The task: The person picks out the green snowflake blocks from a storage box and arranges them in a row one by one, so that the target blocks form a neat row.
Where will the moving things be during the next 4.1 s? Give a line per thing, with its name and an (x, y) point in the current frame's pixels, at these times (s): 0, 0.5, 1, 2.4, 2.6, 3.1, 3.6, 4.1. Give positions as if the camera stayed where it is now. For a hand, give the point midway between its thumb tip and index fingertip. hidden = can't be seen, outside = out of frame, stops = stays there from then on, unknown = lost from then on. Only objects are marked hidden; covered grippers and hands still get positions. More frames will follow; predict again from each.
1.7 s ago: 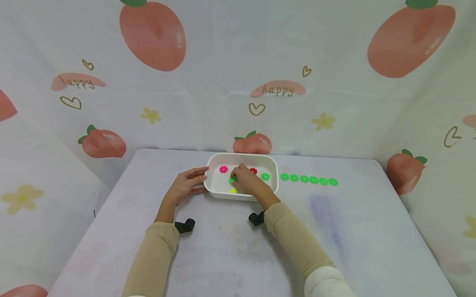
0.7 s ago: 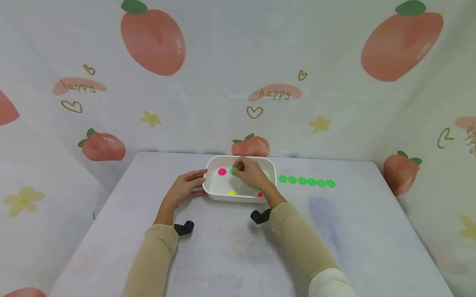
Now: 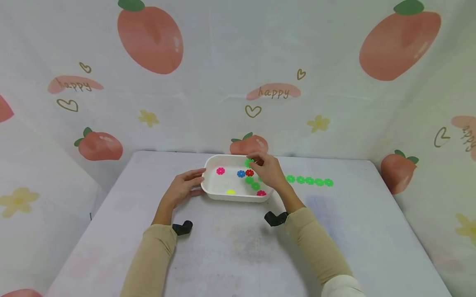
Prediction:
green snowflake block: (249, 163) (265, 163) (279, 167) (331, 176) (336, 178) (338, 181) (338, 183) hidden
right hand: (246, 161) (263, 162) (278, 165) (331, 173) (338, 174) (340, 179) (340, 177) (327, 167)

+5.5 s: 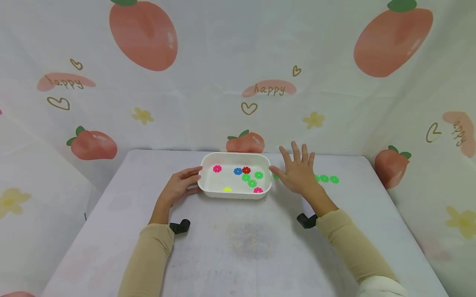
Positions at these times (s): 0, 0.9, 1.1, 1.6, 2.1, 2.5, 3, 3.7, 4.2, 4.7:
green snowflake block: (246, 177) (246, 177) hidden hidden hidden (235, 180) (234, 180) (233, 180) (231, 176) (236, 169)
right hand: (274, 158) (246, 163) (239, 164) (226, 167) (225, 164) (224, 161) (227, 174) (230, 180) (228, 177) (232, 168)

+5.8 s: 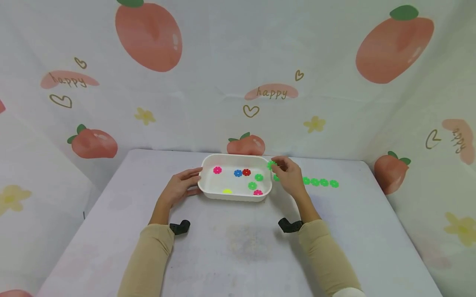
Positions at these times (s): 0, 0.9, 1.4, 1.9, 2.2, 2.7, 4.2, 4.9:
green snowflake block: (271, 166) (302, 173) (324, 176) (342, 180) (344, 182) stops
right hand: (270, 163) (303, 171) (324, 174) (346, 179) (349, 181) (348, 181) (307, 161) (284, 163)

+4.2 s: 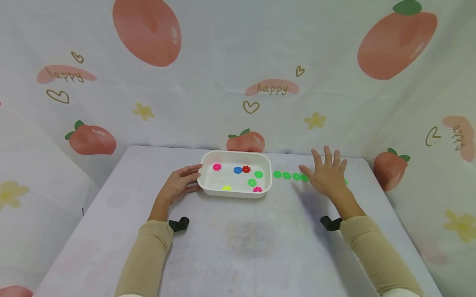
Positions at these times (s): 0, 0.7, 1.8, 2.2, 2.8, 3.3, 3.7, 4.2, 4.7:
green snowflake block: (251, 182) (251, 182) hidden hidden hidden hidden (238, 182) (238, 178) (237, 176)
right hand: (307, 158) (284, 160) (246, 166) (237, 167) (229, 167) (226, 167) (231, 169) (235, 177) (233, 178)

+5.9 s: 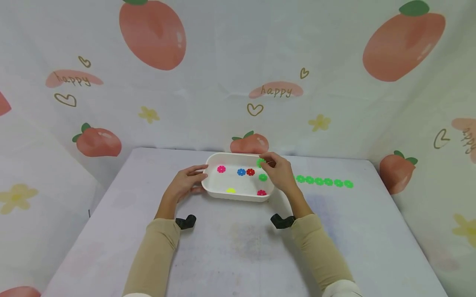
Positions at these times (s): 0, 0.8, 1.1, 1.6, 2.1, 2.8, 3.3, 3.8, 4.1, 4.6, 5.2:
green snowflake block: (261, 162) (289, 167) (303, 168) (326, 171) (346, 175) (360, 184) stops
right hand: (258, 161) (287, 165) (302, 166) (328, 169) (349, 173) (364, 183) (363, 183) (354, 171) (340, 165) (321, 160) (298, 159)

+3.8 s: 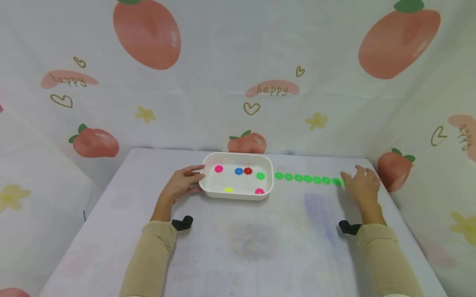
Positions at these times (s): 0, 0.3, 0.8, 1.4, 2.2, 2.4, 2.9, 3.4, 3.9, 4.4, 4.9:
right hand: (351, 170) (337, 164) (318, 159) (295, 157) (267, 165) (260, 166) (238, 168) (231, 169) (231, 169) (223, 169) (229, 174)

